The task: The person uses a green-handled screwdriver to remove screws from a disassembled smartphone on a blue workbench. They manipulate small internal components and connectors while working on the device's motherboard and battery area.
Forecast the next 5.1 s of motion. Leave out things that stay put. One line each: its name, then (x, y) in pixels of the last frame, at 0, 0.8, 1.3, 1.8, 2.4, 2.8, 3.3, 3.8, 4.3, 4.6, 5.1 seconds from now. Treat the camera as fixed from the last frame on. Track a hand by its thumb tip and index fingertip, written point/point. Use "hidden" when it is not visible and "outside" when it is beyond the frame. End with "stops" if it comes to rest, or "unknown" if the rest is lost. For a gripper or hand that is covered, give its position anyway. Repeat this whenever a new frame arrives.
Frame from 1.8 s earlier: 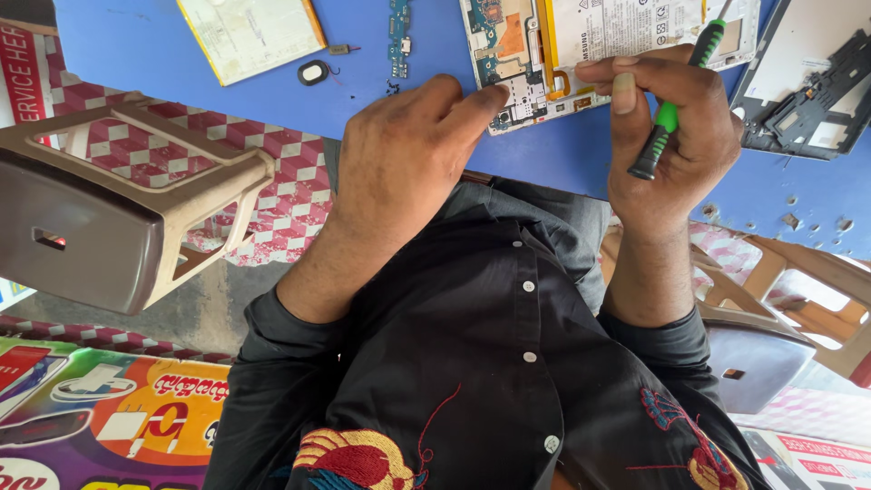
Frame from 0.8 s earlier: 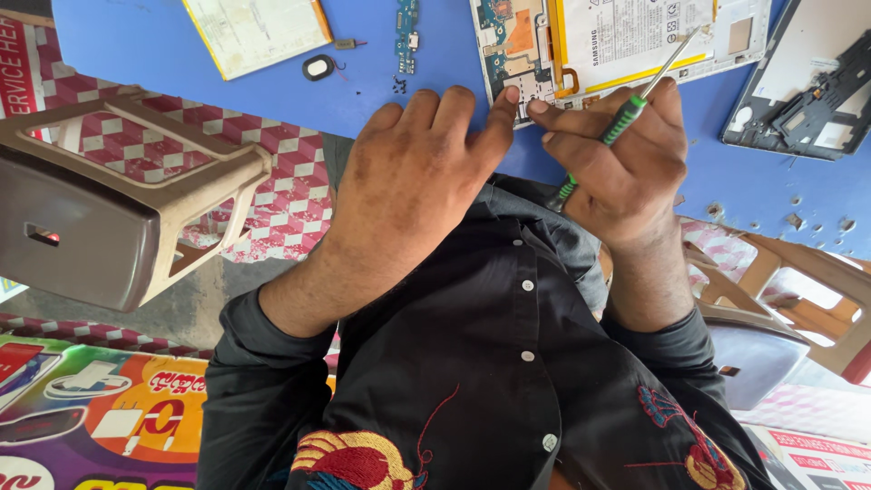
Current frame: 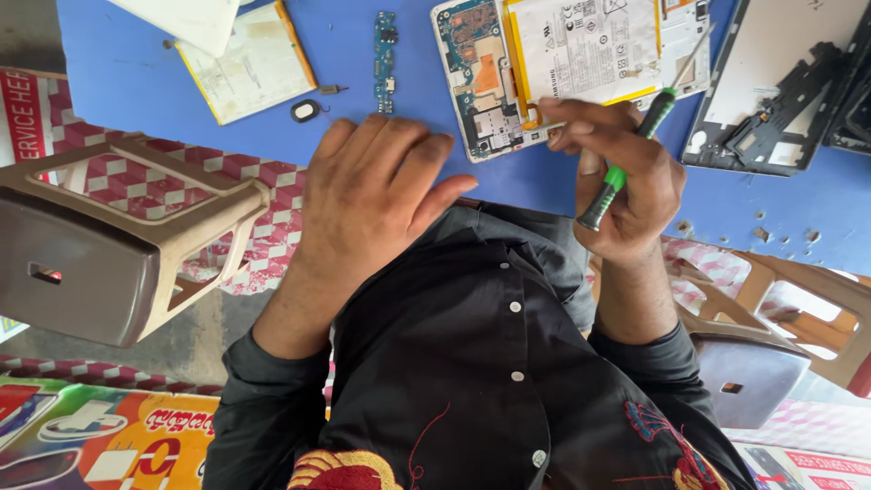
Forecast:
green-handled screwdriver: (640, 136) (551, 176) (704, 136) (692, 117) (603, 120) (553, 122) (550, 120) (553, 132) (614, 118) (599, 117) (553, 123)
left hand: (476, 183)/(441, 145) (489, 181)/(454, 143) (471, 184)/(455, 156) (473, 182)/(466, 133) (467, 177)/(465, 135) (469, 164)/(464, 130) (473, 154)/(469, 125) (473, 169)/(463, 129) (475, 166)/(463, 125) (479, 167)/(464, 127) (476, 173)/(458, 133)
right hand: (588, 133)/(588, 124) (508, 182)/(514, 182) (623, 162)/(652, 105) (626, 119)/(756, 98) (608, 120)/(678, 91) (505, 129)/(554, 74) (505, 113)/(549, 100) (504, 129)/(538, 115) (598, 124)/(642, 80) (584, 121)/(638, 66) (523, 116)/(557, 83)

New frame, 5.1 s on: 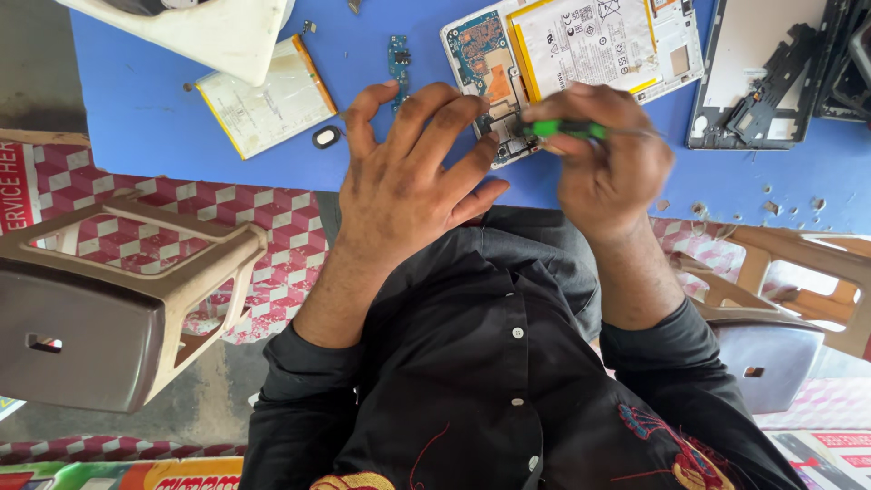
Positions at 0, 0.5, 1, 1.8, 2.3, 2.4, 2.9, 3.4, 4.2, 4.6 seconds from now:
green-handled screwdriver: (574, 129) (563, 155) (582, 151) (688, 98) (675, 112) (730, 171) (653, 168) (595, 205) (614, 194) (632, 168)
left hand: (496, 187)/(476, 150) (493, 187)/(479, 150) (488, 182)/(473, 156) (471, 163)/(484, 155) (477, 175)/(487, 148) (476, 175)/(487, 145) (489, 186)/(495, 150) (489, 177)/(494, 155) (496, 178)/(493, 131) (441, 128)/(436, 108)
right hand: (544, 125)/(575, 92) (532, 154)/(566, 129) (555, 145)/(584, 121) (700, 98)/(704, 71) (701, 140)/(743, 99) (749, 153)/(760, 116) (631, 152)/(609, 136) (552, 191)/(574, 192) (579, 160)/(580, 174) (619, 141)/(591, 146)

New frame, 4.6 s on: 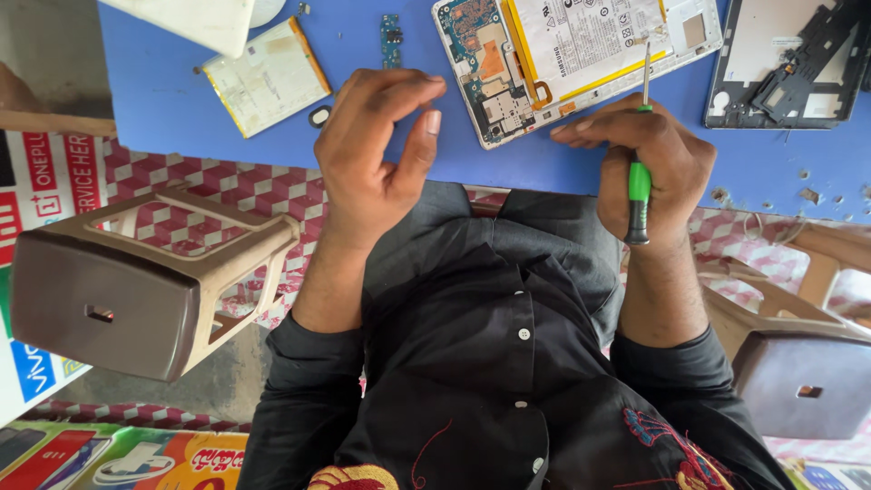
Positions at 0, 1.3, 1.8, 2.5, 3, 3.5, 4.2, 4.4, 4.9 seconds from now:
green-handled screwdriver: (641, 150) (678, 128) (677, 126) (647, 151) (619, 137) (605, 132) (618, 132) (624, 133) (628, 135)
left hand: (437, 109)/(428, 88) (516, 254)/(505, 227) (535, 249)/(512, 232) (503, 231)/(494, 231) (486, 215)/(481, 218) (490, 227)/(483, 221) (475, 238)/(479, 240) (489, 223)/(489, 222) (486, 240)/(484, 227)
right hand: (629, 122)/(595, 127) (657, 111)/(629, 106) (657, 111)/(629, 109) (632, 135)/(605, 116) (611, 134)/(586, 116) (598, 131)/(573, 114) (613, 131)/(583, 116) (617, 137)/(585, 115) (621, 135)/(593, 113)

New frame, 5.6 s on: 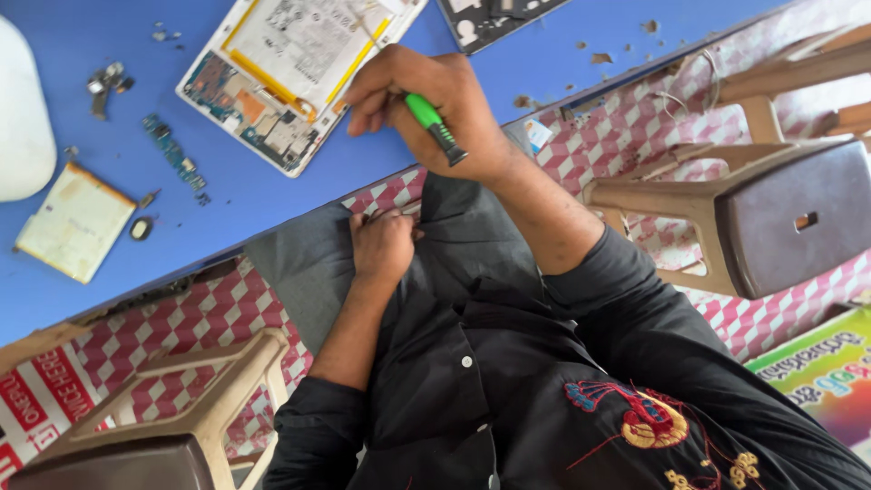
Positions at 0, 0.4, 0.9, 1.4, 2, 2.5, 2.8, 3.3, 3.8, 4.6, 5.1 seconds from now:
green-handled screwdriver: (410, 95) (403, 108) (389, 112) (410, 114) (445, 90) (488, 70) (472, 51) (404, 122) (405, 105) (438, 75) (459, 79)
left hand: (420, 226)/(410, 228) (426, 230)/(413, 227) (423, 232)/(410, 232) (429, 220)/(419, 217) (376, 193)/(372, 189) (368, 215)/(359, 217) (381, 263)/(356, 266) (344, 195)/(310, 170) (324, 177)/(323, 158) (324, 163)/(317, 156) (325, 178)/(271, 145)
right hand: (406, 94)/(359, 93) (404, 111)/(354, 105) (382, 125)/(344, 109) (407, 116)/(360, 110) (422, 78)/(395, 92) (442, 53)/(436, 40) (438, 62)/(440, 30) (352, 125)/(357, 111) (357, 113)/(354, 93) (485, 78)/(397, 44) (427, 62)/(413, 63)

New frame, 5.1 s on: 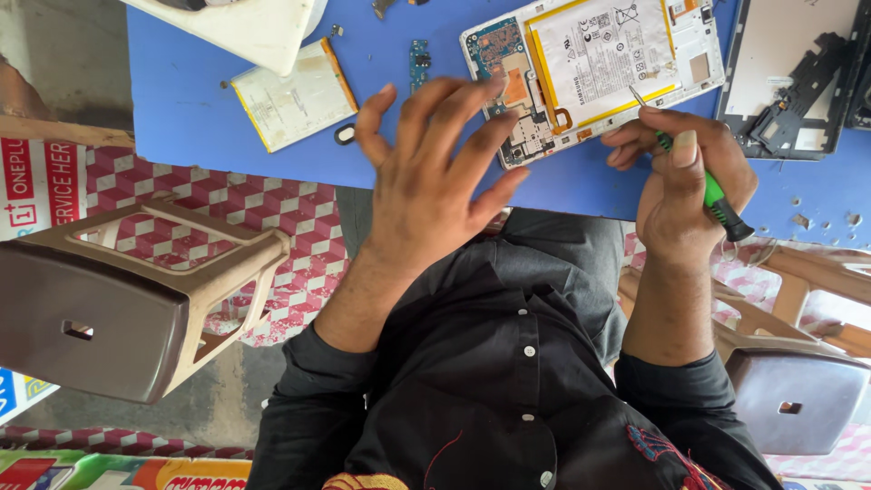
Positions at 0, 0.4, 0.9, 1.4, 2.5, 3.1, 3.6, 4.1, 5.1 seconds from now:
green-handled screwdriver: (694, 169) (685, 165) (652, 131) (654, 137) outside outside outside outside outside
left hand: (517, 174)/(504, 126) (547, 151)/(518, 108) (546, 153)/(523, 105) (544, 145)/(516, 110) (553, 163)/(526, 117) (552, 163)/(534, 111) (554, 160)/(536, 114) (542, 137)/(521, 99) (516, 32)/(470, 24)
right hand: (688, 144)/(651, 125) (675, 142)/(650, 119) (630, 107)/(634, 79) (628, 113)/(632, 88) outside outside outside outside outside

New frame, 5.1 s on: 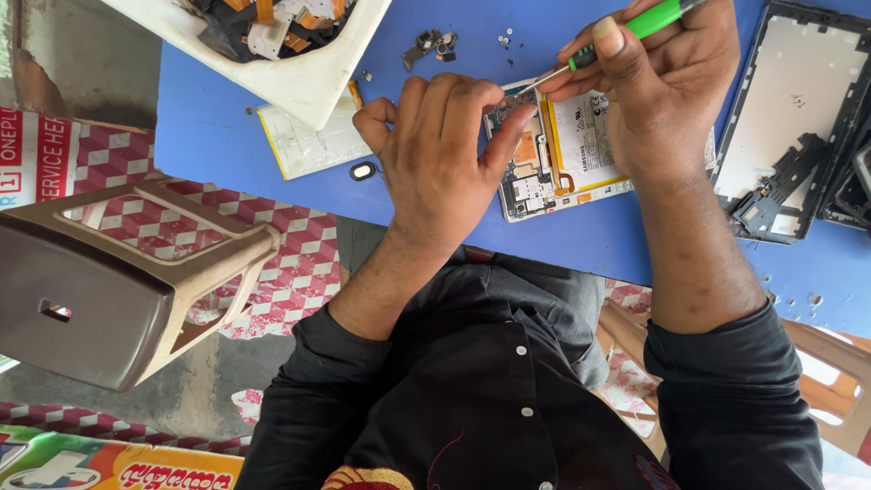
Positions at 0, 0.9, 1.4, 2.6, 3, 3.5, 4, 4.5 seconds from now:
green-handled screwdriver: (626, 33) (618, 36) (617, 39) (612, 51) (612, 58) (608, 63) (637, 58) (632, 71)
left hand: (532, 107)/(490, 96) (523, 102)/(498, 98) (517, 101)/(500, 94) (512, 105)/(490, 111) (520, 105)/(499, 111) (526, 115)/(508, 104) (529, 127)/(505, 120) (524, 135)/(500, 127)
right hand: (609, 33)/(642, 25) (600, 36)/(637, 25) (598, 37)/(637, 23) (577, 54)/(620, 37) (570, 69)/(621, 45) (574, 70)/(618, 41) (604, 67)/(650, 43) (604, 77)/(642, 42)

